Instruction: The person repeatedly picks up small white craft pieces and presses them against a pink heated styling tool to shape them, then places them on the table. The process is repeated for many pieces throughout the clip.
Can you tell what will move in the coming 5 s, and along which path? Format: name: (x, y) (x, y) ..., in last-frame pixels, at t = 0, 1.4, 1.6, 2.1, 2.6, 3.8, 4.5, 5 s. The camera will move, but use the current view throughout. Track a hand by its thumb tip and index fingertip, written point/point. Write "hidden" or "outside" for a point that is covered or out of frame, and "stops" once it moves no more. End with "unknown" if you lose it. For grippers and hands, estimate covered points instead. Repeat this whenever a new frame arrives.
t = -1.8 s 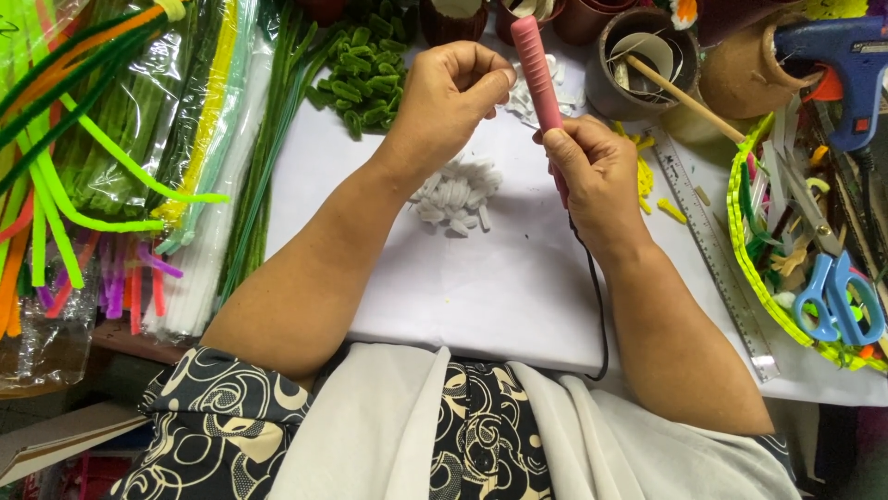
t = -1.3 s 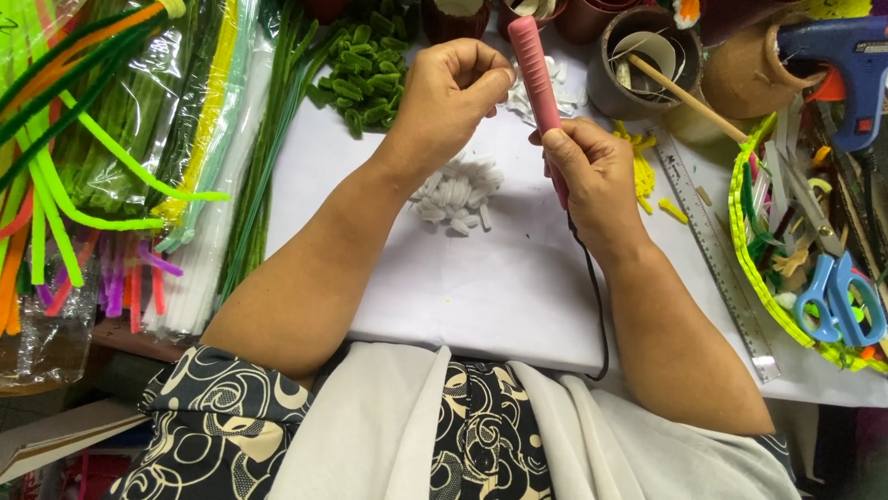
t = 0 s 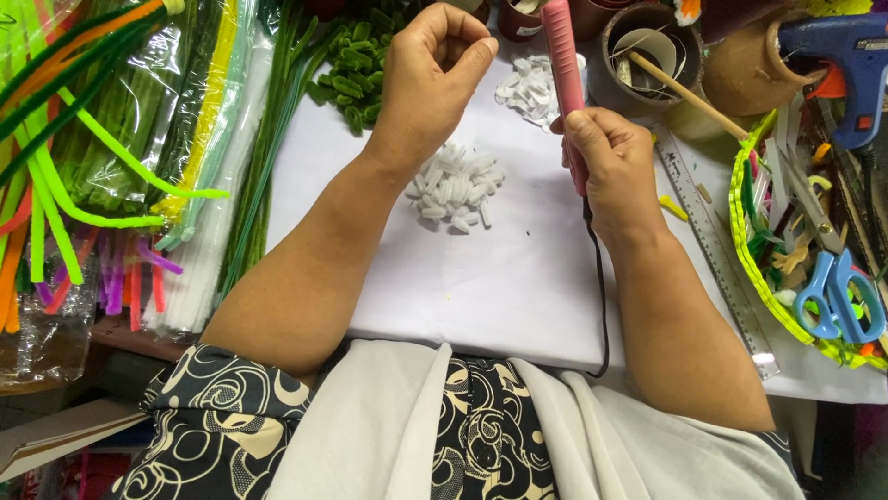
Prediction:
pink mini hair straightener: (569, 89) (558, 108) (545, 106) (541, 103) (541, 103) (553, 93) (543, 100) (543, 103)
small white pipe-cleaner piece: hidden (510, 94) (508, 68) (504, 57) (511, 69) (521, 61) hidden hidden
left hand: (492, 41)/(487, 48) (501, 94)/(501, 95) (498, 73)/(504, 50) (493, 63)/(488, 40) (506, 69)/(499, 51) (507, 66)/(505, 82) (520, 78)/(516, 93) (519, 80)/(516, 94)
right hand: (569, 113)/(556, 136) (574, 103)/(540, 120) (555, 116)/(527, 133) (548, 125)/(522, 147) (544, 128)/(528, 146) (558, 120)/(533, 139) (545, 126)/(529, 142) (546, 126)/(529, 145)

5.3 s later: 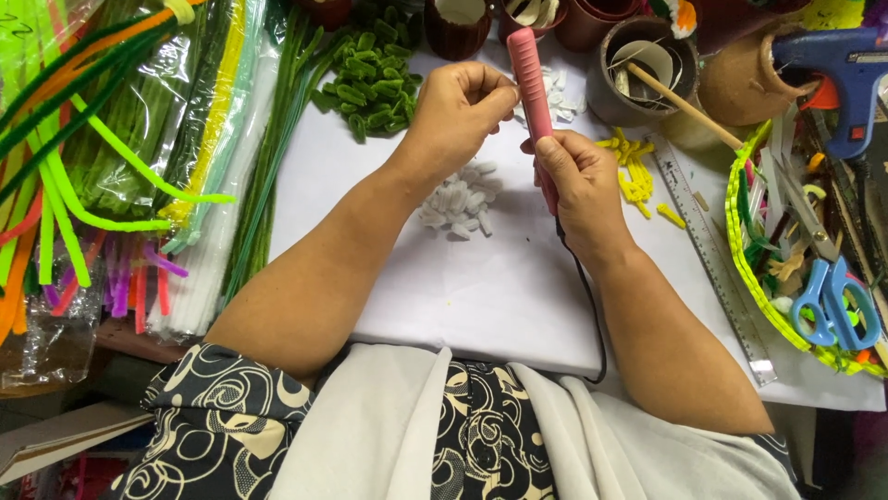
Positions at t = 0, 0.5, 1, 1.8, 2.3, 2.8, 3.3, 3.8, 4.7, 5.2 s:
pink mini hair straightener: (537, 112) (549, 109) (551, 107) (531, 133) (528, 138) (525, 133) (568, 109) (571, 112) (555, 108) (538, 112)
small white pipe-cleaner piece: hidden hidden hidden hidden hidden hidden hidden hidden (502, 74) (516, 86)
left hand: (517, 94)/(511, 108) (516, 85)/(509, 94) (504, 70)/(509, 76) (512, 66)/(503, 93) (506, 72)/(498, 99) (494, 60)/(487, 85) (478, 55)/(477, 45) (441, 149)/(452, 150) (501, 78)/(501, 57) (517, 86)/(492, 32)
right hand: (542, 141)/(523, 157) (552, 133)/(533, 151) (553, 137)/(547, 143) (528, 152)/(560, 153) (522, 157)/(555, 159) (523, 155)/(558, 152) (570, 122)/(552, 143) (591, 107)/(551, 132) (565, 124)/(537, 145) (549, 136)/(524, 159)

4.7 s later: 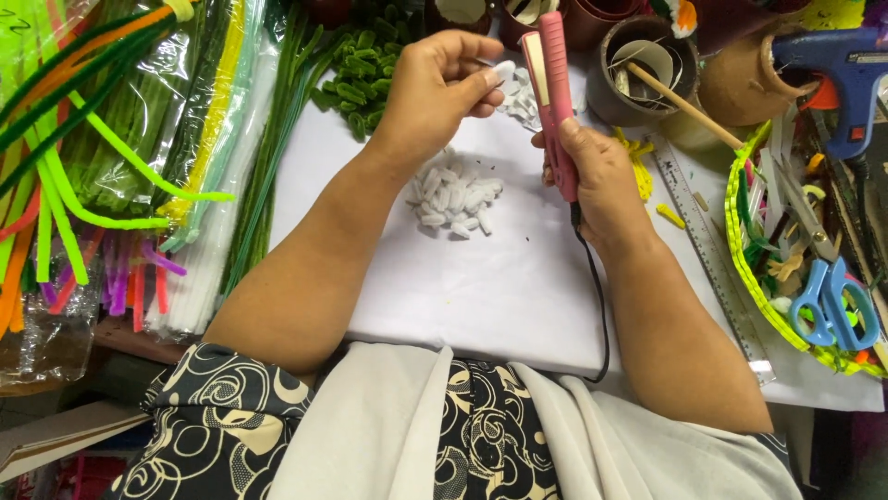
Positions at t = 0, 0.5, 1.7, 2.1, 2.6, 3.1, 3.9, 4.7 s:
small white pipe-cleaner piece: (502, 71) (516, 83) hidden hidden hidden hidden hidden hidden
left hand: (501, 74)/(501, 53) (517, 83)/(493, 28) (530, 86)/(522, 97) (527, 84)/(521, 96) (526, 87)/(522, 100) (522, 83)/(521, 94) (528, 89)/(522, 98) (524, 94)/(515, 101)
right hand: (565, 121)/(537, 142) (549, 133)/(524, 156) (558, 127)/(539, 145) (560, 127)/(540, 144) (552, 130)/(532, 145) (560, 126)/(541, 144) (562, 128)/(540, 144) (552, 132)/(533, 147)

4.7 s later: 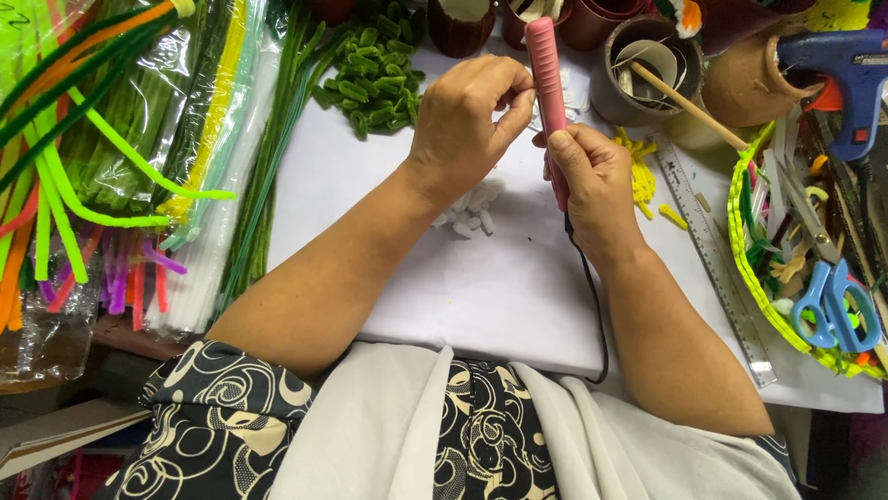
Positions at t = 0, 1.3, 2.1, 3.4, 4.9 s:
pink mini hair straightener: (552, 107) (572, 105) (563, 110) (575, 98) (560, 167)
small white pipe-cleaner piece: hidden hidden (504, 139) (473, 136) (473, 136)
left hand: (526, 93)/(518, 100) (490, 188)/(493, 184) (502, 110)/(506, 109) (488, 104)/(509, 102) (462, 93)/(471, 84)
right hand: (555, 131)/(535, 147) (579, 109)/(550, 136) (587, 106)/(543, 126) (579, 112)/(558, 131) (565, 185)/(598, 202)

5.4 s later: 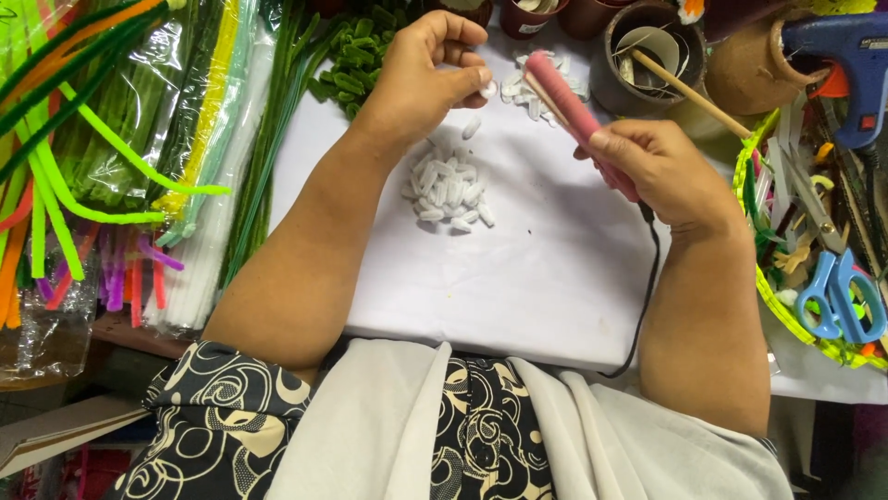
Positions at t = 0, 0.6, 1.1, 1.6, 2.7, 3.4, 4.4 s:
pink mini hair straightener: (580, 122) (551, 93) (553, 96) (548, 99) (556, 94) (547, 99) (557, 95)
small white pipe-cleaner piece: (487, 86) (515, 59) (528, 66) (530, 75) hidden hidden hidden
left hand: (485, 77)/(484, 44) (510, 59)/(504, 56) (519, 67)/(507, 54) (528, 73)/(509, 52) (522, 67)/(519, 83) (523, 67)/(517, 84) (481, 125)/(471, 108)
right hand: (589, 140)/(578, 164) (559, 118)/(529, 139) (559, 118)/(530, 137) (553, 121)/(530, 142) (559, 120)/(538, 137) (551, 126)/(530, 141) (558, 120)/(541, 141)

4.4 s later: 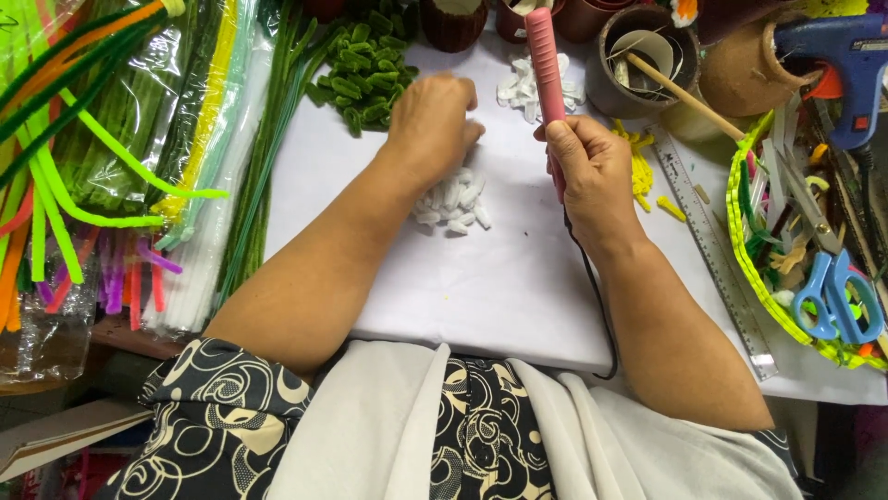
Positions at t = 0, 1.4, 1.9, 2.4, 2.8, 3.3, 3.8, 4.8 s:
pink mini hair straightener: (551, 97) (565, 96) (562, 94) (561, 96) (547, 94) (529, 103) (548, 94) (539, 95)
small white pipe-cleaner piece: hidden hidden (500, 75) (501, 73) (503, 60) (510, 90) hidden hidden
left hand: (477, 127)/(467, 111) (481, 95)/(497, 81) (500, 80)/(503, 83) (502, 78)/(500, 78) (498, 67)/(500, 49) (512, 87)/(495, 54) (509, 75)/(506, 84) (509, 82)/(506, 94)
right hand: (552, 123)/(536, 143) (573, 93)/(552, 108) (580, 90)/(545, 110) (592, 86)/(533, 117) (560, 108)/(526, 135) (538, 124)/(520, 147) (551, 117)/(538, 141) (545, 122)/(526, 143)

